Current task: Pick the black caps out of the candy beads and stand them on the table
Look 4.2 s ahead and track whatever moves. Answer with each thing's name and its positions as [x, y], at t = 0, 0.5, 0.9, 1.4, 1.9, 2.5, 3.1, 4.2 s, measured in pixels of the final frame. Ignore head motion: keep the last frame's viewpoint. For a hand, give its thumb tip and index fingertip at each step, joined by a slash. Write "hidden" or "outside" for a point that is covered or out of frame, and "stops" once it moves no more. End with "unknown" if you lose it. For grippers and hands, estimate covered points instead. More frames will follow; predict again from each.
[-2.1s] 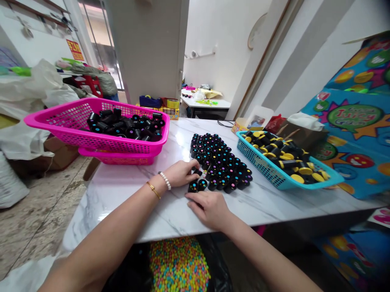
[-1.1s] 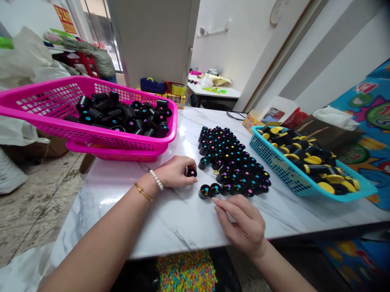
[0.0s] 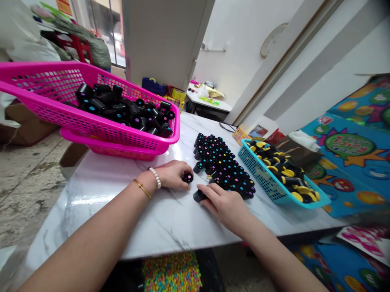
black cap with blue dot: [199, 195] [194, 141] [188, 128] [189, 135] [191, 133] [193, 139] stops
black cap with blue dot: [207, 163] [204, 139] [199, 138] [195, 138] hidden hidden hidden hidden
right hand: [203, 200]/[198, 187] [196, 145]/[196, 139] [187, 132]/[189, 128] [191, 138]/[189, 132] [188, 134]/[190, 131] [196, 135]/[192, 133] [200, 194]/[198, 189] [210, 185]/[214, 190]

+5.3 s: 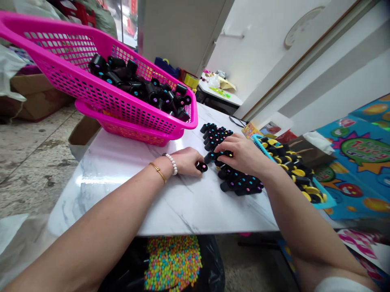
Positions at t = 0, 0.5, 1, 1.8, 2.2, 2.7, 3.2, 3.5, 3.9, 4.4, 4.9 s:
black cap with pink dot: [202, 166] [200, 161] [201, 162] [201, 162] [202, 162] [202, 161] [203, 160] [203, 158] [200, 160] stops
left hand: [200, 176]/[200, 171] [199, 170]/[199, 166] [199, 170]/[199, 165] [200, 170]/[200, 166] [200, 171]/[200, 165] [201, 170]/[199, 164] [200, 169]/[199, 163] [214, 164]/[211, 149] [228, 174]/[229, 165] [225, 177]/[224, 169] [223, 185]/[223, 178]
right hand: [217, 158]/[214, 155] [210, 153]/[205, 147] [217, 160]/[218, 166] [206, 161]/[207, 161] [213, 160]/[212, 162] [220, 164]/[223, 167] [226, 179]/[222, 174] [239, 218]/[232, 214] [235, 195]/[233, 184] [232, 190]/[229, 184] [233, 192]/[234, 185]

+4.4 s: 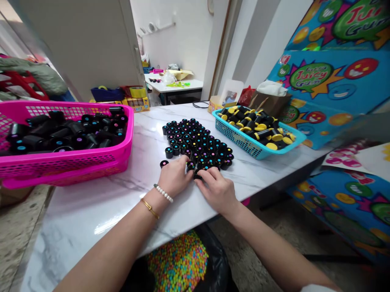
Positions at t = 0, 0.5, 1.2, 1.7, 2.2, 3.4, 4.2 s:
black cap with pink dot: [164, 165] [164, 165] [164, 165] [164, 165] [164, 165] [164, 165] [173, 198]
black cap with purple dot: [198, 174] [199, 176] [240, 166] [237, 161] stops
black cap with blue dot: [191, 167] [190, 173] [228, 181] [229, 174] [239, 171] [239, 164] [239, 164]
left hand: [191, 170]/[189, 162] [190, 178]/[188, 171] [227, 186]/[224, 176] [226, 184]/[224, 175] [166, 178]/[157, 173] [186, 169]/[186, 165] [178, 202]/[176, 195]
right hand: [199, 179]/[197, 174] [200, 179]/[198, 173] [241, 168]/[241, 161] [228, 180]/[239, 176] [236, 172]/[245, 162] [243, 176]/[243, 174] [193, 176]/[190, 159]

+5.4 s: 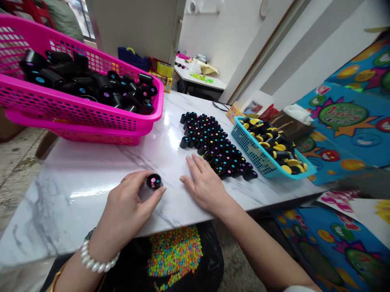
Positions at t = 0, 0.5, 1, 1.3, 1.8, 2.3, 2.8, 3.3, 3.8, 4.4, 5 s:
black cap with pink dot: [153, 183] [153, 185] [155, 185] [154, 186] [155, 186] [154, 186] [155, 187] [156, 187] [153, 186] [165, 274] [167, 257]
left hand: [162, 188]/[157, 176] [160, 188]/[157, 178] [161, 189]/[157, 180] [162, 190]/[156, 180] [162, 190]/[156, 182] [161, 192]/[156, 181] [160, 192]/[156, 187] [160, 192]/[156, 188] [159, 191]/[155, 181] [164, 284]/[166, 248] outside
right hand: [179, 178]/[187, 158] [180, 172]/[191, 157] [204, 171]/[199, 175] [223, 183]/[213, 178] [186, 221]/[178, 218] [186, 215]/[180, 205] [200, 164]/[204, 157] [201, 168]/[202, 163] [180, 265]/[164, 255] outside/[162, 262] [174, 254]/[163, 244]

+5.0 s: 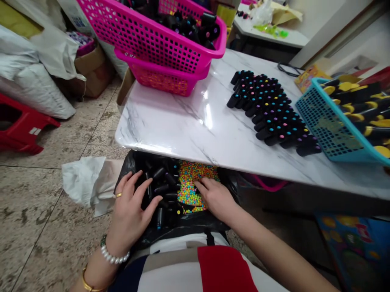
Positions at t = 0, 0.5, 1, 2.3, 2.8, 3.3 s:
black cap with pink dot: [198, 189] [204, 194] [210, 184] [300, 160] hidden hidden
left hand: [155, 193]/[151, 177] [133, 190]/[140, 187] [134, 193]/[140, 193] unknown
right hand: [204, 189]/[196, 180] [202, 198]/[196, 187] [214, 188]/[206, 178] [294, 163]/[302, 157] [288, 158]/[296, 167] [183, 192]/[182, 189]

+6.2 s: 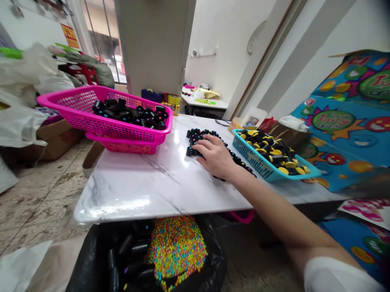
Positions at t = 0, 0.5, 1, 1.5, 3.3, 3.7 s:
black cap with colored dot: hidden hidden hidden [160, 246] [179, 253] [180, 252]
right hand: [198, 157]/[193, 148] [197, 154]/[193, 152] [175, 246]/[170, 241] [161, 257]/[157, 240] [181, 255]/[174, 252] [186, 257]/[179, 246]

